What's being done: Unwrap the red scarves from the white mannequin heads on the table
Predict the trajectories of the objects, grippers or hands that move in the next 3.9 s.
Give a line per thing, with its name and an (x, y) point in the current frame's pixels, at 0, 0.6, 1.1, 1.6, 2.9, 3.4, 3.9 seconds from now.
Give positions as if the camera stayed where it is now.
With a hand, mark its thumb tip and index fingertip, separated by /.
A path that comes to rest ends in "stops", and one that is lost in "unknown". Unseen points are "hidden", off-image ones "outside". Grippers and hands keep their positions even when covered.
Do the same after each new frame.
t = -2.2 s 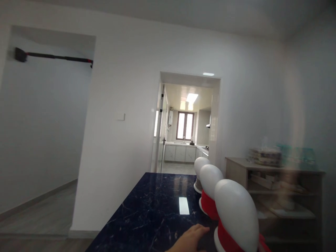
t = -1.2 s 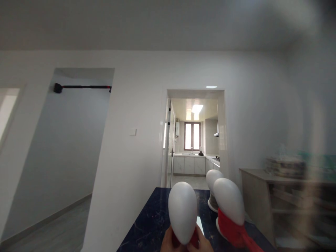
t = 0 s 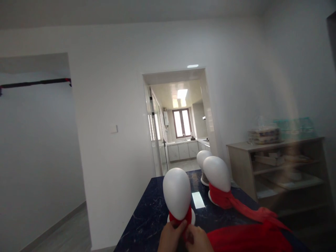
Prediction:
white mannequin head: (177, 195) (177, 195) (177, 195) (177, 195) (157, 183) (151, 182) (147, 181)
red scarf: (184, 223) (184, 228) (187, 225) (175, 218) (184, 215) stops
left hand: (186, 221)/(186, 228) (179, 228)/(183, 229) (170, 223)/(170, 220) (157, 214)/(161, 207) (162, 189)/(161, 190) unknown
right hand: (189, 250)/(184, 245) (184, 217)/(186, 219) (199, 203)/(196, 203) (206, 192)/(202, 193) (213, 210)/(209, 212) (214, 219)/(205, 215) (214, 219)/(206, 213)

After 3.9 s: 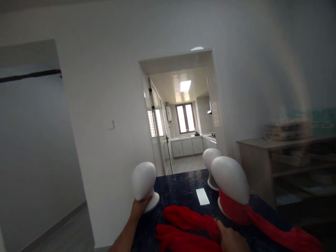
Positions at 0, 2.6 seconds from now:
red scarf: (189, 228) (165, 223)
red scarf: (239, 212) (235, 205)
left hand: (150, 196)/(145, 196) (197, 238)/(197, 235)
right hand: (226, 235)/(216, 225) (250, 213)/(246, 197)

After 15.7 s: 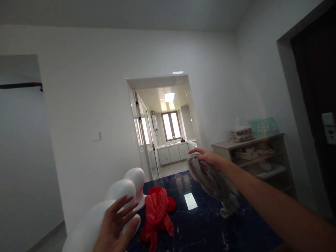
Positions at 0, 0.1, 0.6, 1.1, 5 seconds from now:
gray scarf: (211, 181) (205, 186) (197, 192) (201, 194) (157, 215)
left hand: (152, 206)/(139, 188) (179, 189)/(163, 169) (181, 174)/(184, 174) (173, 186)/(177, 183) (174, 214)/(176, 206)
right hand: (195, 160)/(190, 154) (190, 161)/(184, 155) (210, 188)/(202, 184) (223, 197)/(219, 194) (218, 203)/(216, 204)

